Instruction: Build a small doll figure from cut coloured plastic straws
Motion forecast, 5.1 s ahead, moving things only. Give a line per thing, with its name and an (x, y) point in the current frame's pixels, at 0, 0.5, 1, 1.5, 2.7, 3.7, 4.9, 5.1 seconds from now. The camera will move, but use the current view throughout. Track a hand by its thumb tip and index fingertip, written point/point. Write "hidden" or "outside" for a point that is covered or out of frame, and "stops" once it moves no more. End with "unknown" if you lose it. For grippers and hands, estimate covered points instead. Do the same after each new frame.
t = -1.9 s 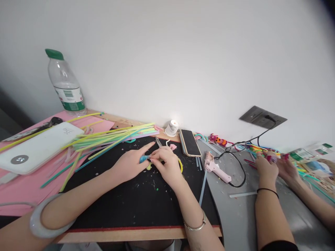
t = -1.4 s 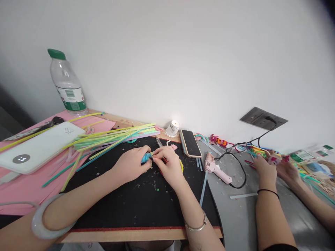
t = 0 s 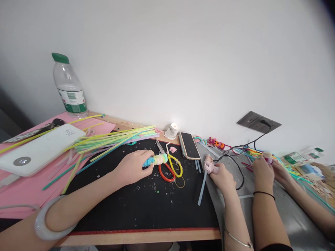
pink hot glue gun: (211, 166) (214, 161) (175, 162) (175, 164) stops
right hand: (214, 173)/(216, 166) (201, 168)/(195, 156) (172, 170)/(168, 166) (172, 171)/(169, 171) (173, 172)/(172, 173) stops

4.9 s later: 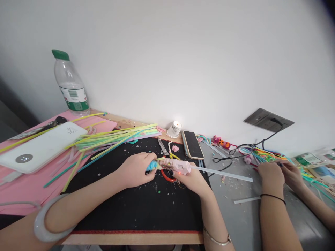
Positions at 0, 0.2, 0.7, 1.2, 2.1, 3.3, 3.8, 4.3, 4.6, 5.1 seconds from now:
pink hot glue gun: (176, 165) (176, 165) (176, 166) (177, 165) (176, 164) (180, 163) (181, 163) (181, 163) (181, 161) (215, 160)
right hand: (174, 173)/(173, 173) (174, 173)/(173, 174) (175, 175)/(175, 176) (174, 174)/(176, 176) (174, 172)/(170, 169) (175, 170)/(169, 161) unknown

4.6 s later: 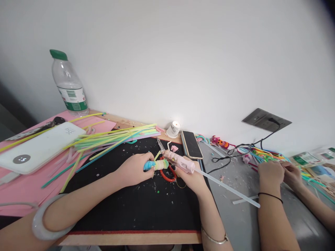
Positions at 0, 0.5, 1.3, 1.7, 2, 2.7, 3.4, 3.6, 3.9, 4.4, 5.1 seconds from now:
small blue, yellow and green doll figure: (157, 165) (156, 164) (156, 164) (156, 164) (156, 164) (153, 163) (152, 161) stops
pink hot glue gun: (180, 161) (214, 160) (212, 163) (213, 164) hidden hidden hidden hidden hidden hidden hidden
left hand: (151, 168)/(152, 166) (151, 167)/(151, 165) (151, 167)/(152, 164) (151, 168)/(153, 163) (151, 169)/(153, 164) (151, 166)/(152, 163) (152, 163)/(153, 161) (152, 162)/(154, 158) (153, 162)/(154, 158) (154, 157)/(154, 157) (154, 155)/(155, 158)
right hand: (175, 167)/(176, 169) (206, 163)/(203, 155) (213, 164)/(209, 159) (167, 156)/(160, 155) (167, 158)/(159, 158) (164, 162)/(156, 164) (163, 163)/(156, 166) (163, 163)/(156, 166) (163, 163)/(157, 165) (163, 163)/(156, 164) (161, 164)/(154, 162)

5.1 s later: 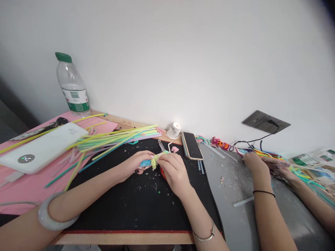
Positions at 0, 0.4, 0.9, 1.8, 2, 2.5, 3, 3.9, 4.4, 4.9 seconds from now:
left hand: (156, 156)/(156, 159) (153, 156)/(149, 163) (151, 155)/(149, 164) (153, 155)/(153, 163) (153, 156)/(155, 162) (152, 153)/(155, 159) (156, 159)/(163, 154) stops
right hand: (162, 165)/(156, 163) (161, 165)/(154, 162) (160, 169)/(154, 163) (163, 167)/(154, 160) (163, 167)/(154, 160) (163, 165)/(156, 157) (159, 163)/(166, 145) (160, 164)/(166, 144) (159, 165)/(161, 148) (160, 166)/(160, 148)

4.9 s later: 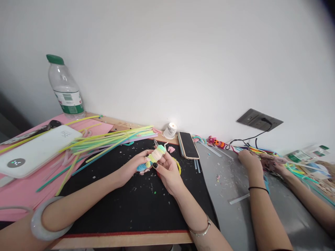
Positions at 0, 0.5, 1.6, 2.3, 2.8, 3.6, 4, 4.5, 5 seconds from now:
small blue, yellow and green doll figure: (152, 159) (153, 159) (154, 161) (154, 162) (153, 161) (153, 161) (148, 153) stops
left hand: (152, 160)/(158, 154) (152, 160)/(159, 152) (151, 164)/(160, 151) (150, 167)/(160, 155) (152, 171)/(159, 154) (148, 169)/(157, 152) (143, 162)/(150, 145) stops
right hand: (154, 166)/(155, 148) (154, 166)/(154, 148) (155, 169)/(162, 146) (155, 171)/(161, 146) (155, 169)/(162, 146) (153, 169)/(160, 147) (163, 161)/(169, 146) (163, 160)/(163, 157) (166, 154)/(162, 158)

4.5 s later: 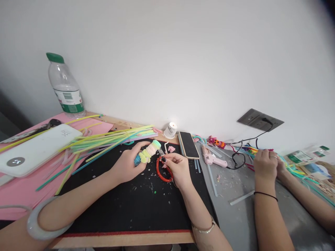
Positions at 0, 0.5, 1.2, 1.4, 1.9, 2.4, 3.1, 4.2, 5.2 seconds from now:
right hand: (163, 159)/(163, 157) (166, 154)/(162, 157) (164, 156)/(160, 160) (159, 164)/(161, 157) (159, 166)/(161, 151) (160, 164)/(162, 152) (168, 152)/(165, 153) (163, 161)/(166, 152) (163, 161)/(165, 154)

